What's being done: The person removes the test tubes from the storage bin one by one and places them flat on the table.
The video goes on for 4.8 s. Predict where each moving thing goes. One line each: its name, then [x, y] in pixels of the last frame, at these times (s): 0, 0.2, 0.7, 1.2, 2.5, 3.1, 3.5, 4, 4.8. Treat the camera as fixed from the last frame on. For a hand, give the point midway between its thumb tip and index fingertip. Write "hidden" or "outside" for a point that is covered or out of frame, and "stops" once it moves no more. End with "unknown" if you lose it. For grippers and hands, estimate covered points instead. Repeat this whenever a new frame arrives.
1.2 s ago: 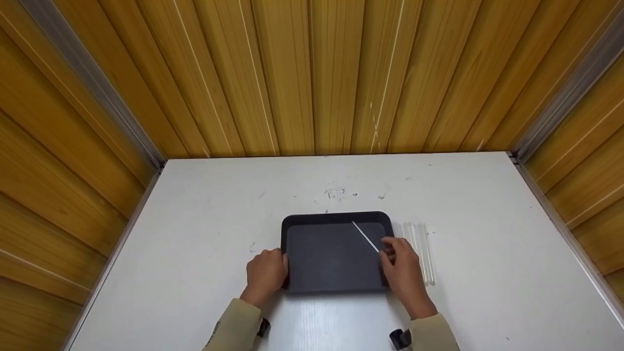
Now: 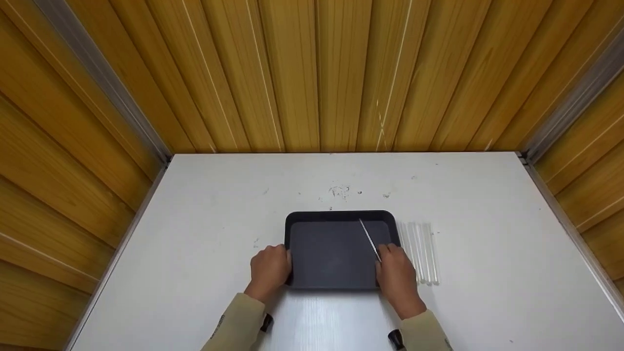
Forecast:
clear glass test tube: [371, 243] [370, 243] [364, 245] [364, 242] [380, 237] [396, 237] [411, 239] [425, 244] [429, 250]
right hand: [383, 259] [382, 261] [379, 261] [381, 254] [396, 252] [410, 254] [425, 258] [439, 263] [440, 264]

